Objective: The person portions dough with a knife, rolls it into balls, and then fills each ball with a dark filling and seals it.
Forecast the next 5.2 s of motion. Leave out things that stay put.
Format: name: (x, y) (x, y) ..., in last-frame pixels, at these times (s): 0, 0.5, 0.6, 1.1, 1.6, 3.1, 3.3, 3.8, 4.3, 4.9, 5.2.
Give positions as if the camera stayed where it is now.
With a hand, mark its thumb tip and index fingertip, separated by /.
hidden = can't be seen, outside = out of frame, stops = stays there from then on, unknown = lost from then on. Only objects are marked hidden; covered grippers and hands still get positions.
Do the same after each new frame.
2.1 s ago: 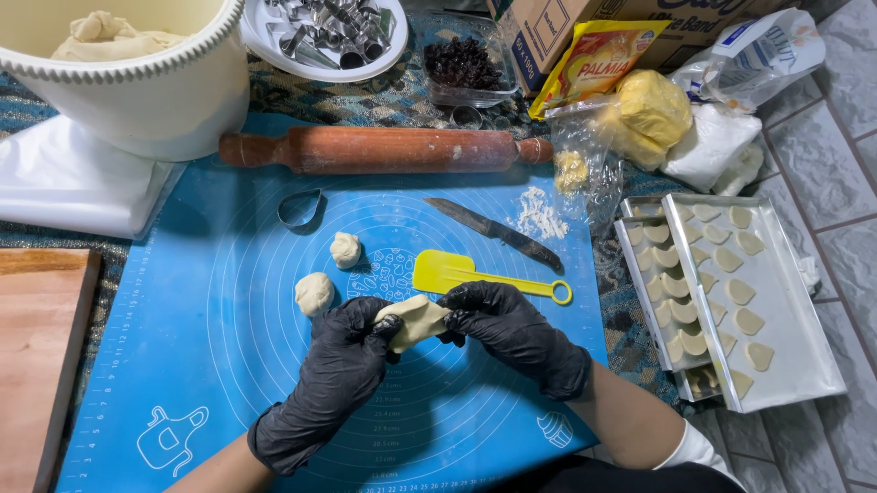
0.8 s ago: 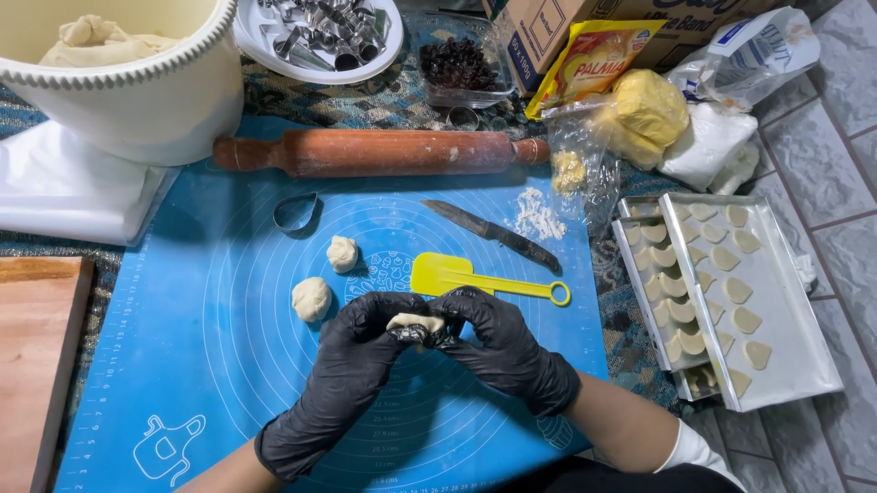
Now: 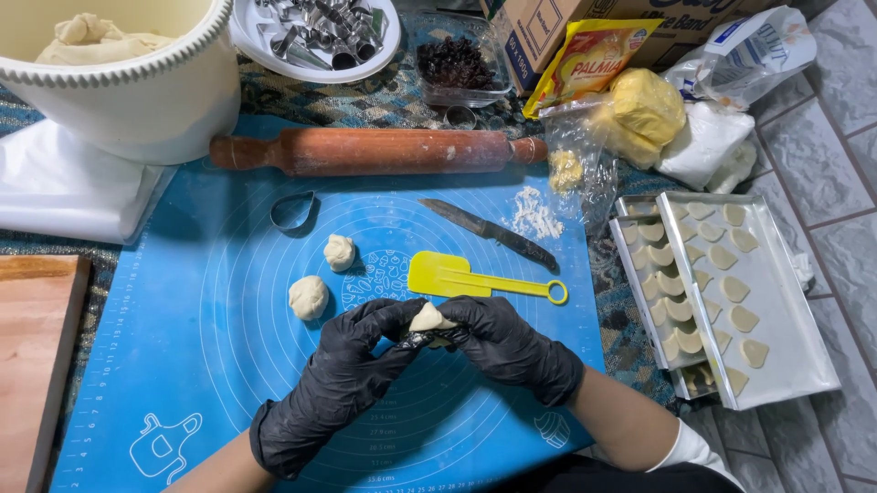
piece of pale dough: (430, 322) (433, 332) (435, 327) (436, 309) (418, 319) (425, 320) (437, 320) (416, 315) (424, 333) (419, 304) (424, 313)
left hand: (415, 339)/(424, 303) (420, 324)/(430, 320) (418, 324)/(428, 323) (418, 327)/(417, 288) (406, 313)/(422, 305) (416, 320)/(411, 327) (424, 323)/(419, 320) (417, 320)/(421, 291) (410, 320)/(420, 325) (413, 318)/(420, 305) (419, 328)/(420, 317)
right hand: (441, 328)/(418, 318) (451, 330)/(438, 308) (445, 319)/(435, 316) (449, 309)/(450, 303) (438, 325)/(433, 320) (433, 320)/(428, 310) (443, 320)/(442, 305) (435, 325)/(421, 317) (430, 331)/(436, 323) (431, 325)/(432, 286) (435, 324)/(430, 299)

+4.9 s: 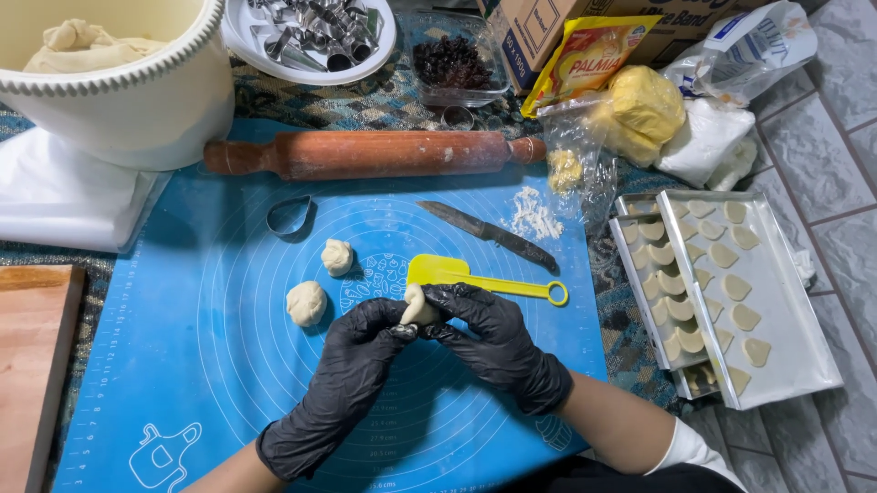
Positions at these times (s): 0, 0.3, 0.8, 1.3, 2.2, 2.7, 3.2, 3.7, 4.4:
piece of pale dough: (418, 308) (424, 317) (425, 334) (410, 327) (441, 327) (430, 337) (414, 327) (437, 313) (432, 342)
left hand: (413, 323)/(420, 309) (418, 333)/(420, 321) (420, 335)/(429, 323) (387, 320)/(397, 314) (438, 344)/(436, 308) (440, 351)/(442, 317) (403, 315)/(408, 317) (421, 337)/(427, 301) (402, 347)/(430, 343)
right hand: (431, 329)/(432, 290) (434, 328)/(429, 303) (446, 330)/(449, 328) (426, 345)/(419, 310) (445, 319)/(445, 327) (437, 329)/(424, 321) (408, 358)/(408, 307) (444, 319)/(429, 302) (445, 332)/(415, 328)

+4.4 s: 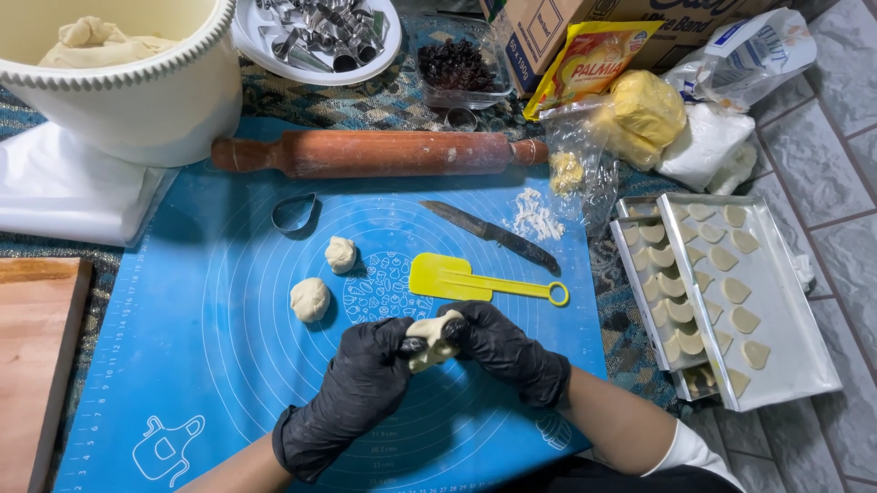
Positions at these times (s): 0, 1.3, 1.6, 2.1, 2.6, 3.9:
piece of pale dough: (433, 340) (425, 319) (431, 322) (412, 339) (425, 326) (429, 321)
left hand: (404, 344)/(431, 340) (407, 337)/(429, 306) (425, 336)/(438, 296) (400, 330)/(401, 340) (413, 344)/(437, 307) (434, 355)/(416, 276)
right hand: (446, 330)/(417, 326) (436, 326)/(417, 323) (447, 318)/(432, 308) (442, 356)/(419, 344) (433, 325)/(425, 296) (431, 322)/(429, 293)

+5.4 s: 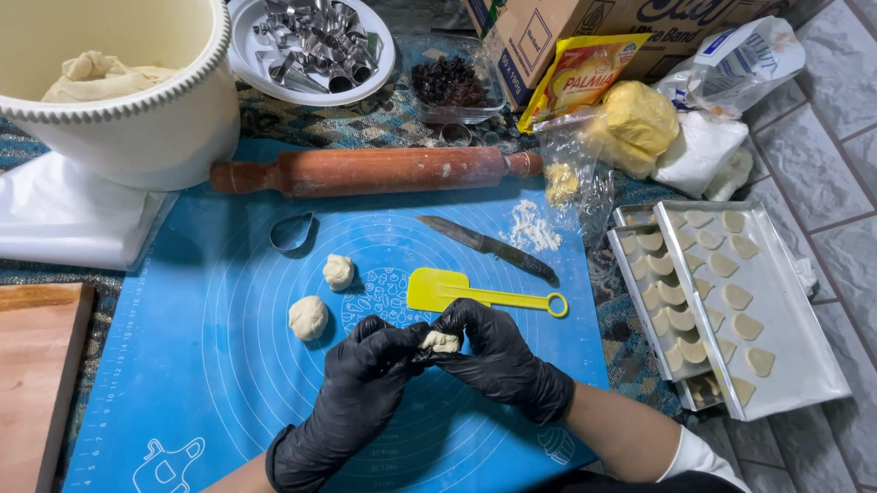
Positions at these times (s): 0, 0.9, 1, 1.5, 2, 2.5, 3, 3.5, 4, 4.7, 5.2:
piece of pale dough: (440, 341) (419, 339) (423, 338) (440, 310) (446, 358) (422, 346) (430, 349) (418, 360) (418, 334) (442, 332) (466, 318)
left hand: (419, 354)/(422, 340) (413, 336)/(413, 324) (419, 337)/(424, 319) (394, 330)/(404, 296) (431, 357)/(435, 326) (437, 357)/(436, 314) (434, 362)/(435, 322) (392, 372)/(430, 359) (410, 340)/(422, 319) (433, 371)/(445, 312) (405, 338)/(420, 294)
right hand: (431, 348)/(442, 336) (419, 355)/(408, 311) (420, 349)/(417, 313) (433, 327)/(430, 290) (432, 368)/(418, 357) (425, 360)/(412, 348) (434, 350)/(442, 348) (429, 377)/(421, 365) (449, 334)/(437, 330) (423, 347)/(414, 308) (455, 319)/(448, 309)

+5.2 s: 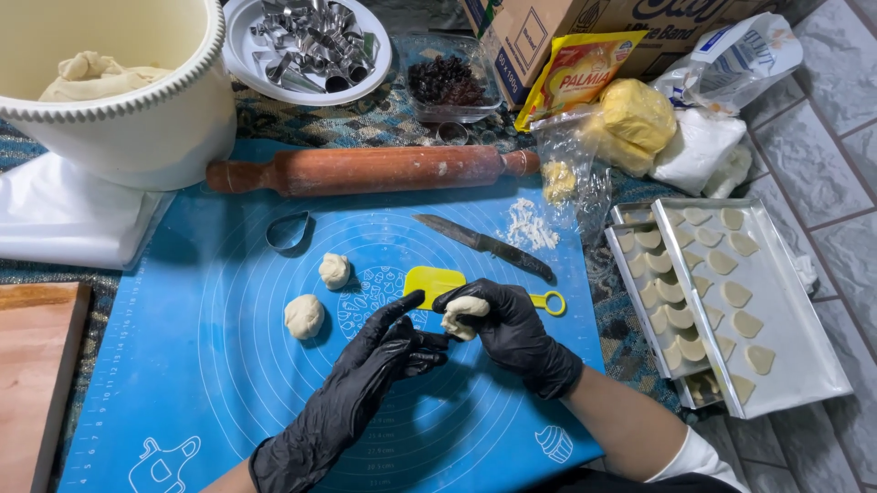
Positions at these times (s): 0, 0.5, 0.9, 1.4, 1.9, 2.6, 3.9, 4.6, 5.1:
piece of pale dough: (463, 316) (433, 357) (419, 337) (433, 340) (432, 333) (442, 326) (429, 338) (431, 311) (412, 337)
left hand: (402, 336)/(417, 293) (427, 345)/(443, 326) (420, 341)/(422, 324) (414, 343)/(432, 337) (426, 350)/(422, 319) (435, 370)/(415, 321) (422, 345)/(422, 337) (425, 346)/(414, 301) (412, 344)/(412, 330)
right hand: (452, 318)/(445, 308) (423, 351)/(415, 312) (431, 359)/(419, 324) (439, 350)/(437, 325) (435, 336)/(438, 320) (439, 326)/(418, 292) (440, 320)/(438, 299) (442, 319)/(438, 288) (432, 352)/(422, 310)

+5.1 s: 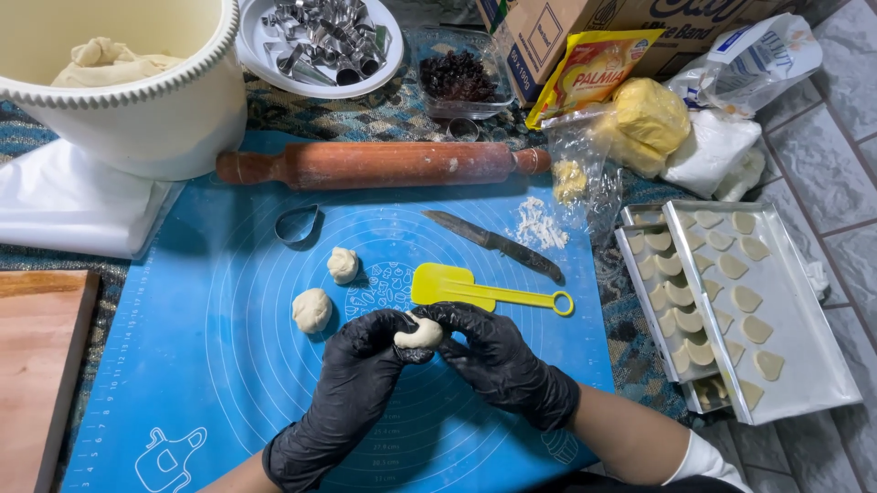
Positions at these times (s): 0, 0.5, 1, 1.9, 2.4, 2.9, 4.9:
piece of pale dough: (419, 333) (437, 336) (433, 320) (435, 327) (431, 337) (415, 336) hidden
left hand: (420, 340)/(420, 326) (427, 334)/(433, 329) (431, 346)/(428, 296) (425, 343)/(433, 311) (440, 351)/(451, 329) (391, 342)/(425, 337) (441, 310)/(423, 271)
right hand: (439, 349)/(430, 306) (441, 341)/(435, 328) (441, 324)/(427, 310) (446, 329)/(438, 311) (444, 340)/(449, 330) (434, 348)/(423, 321) (482, 263)/(454, 245)

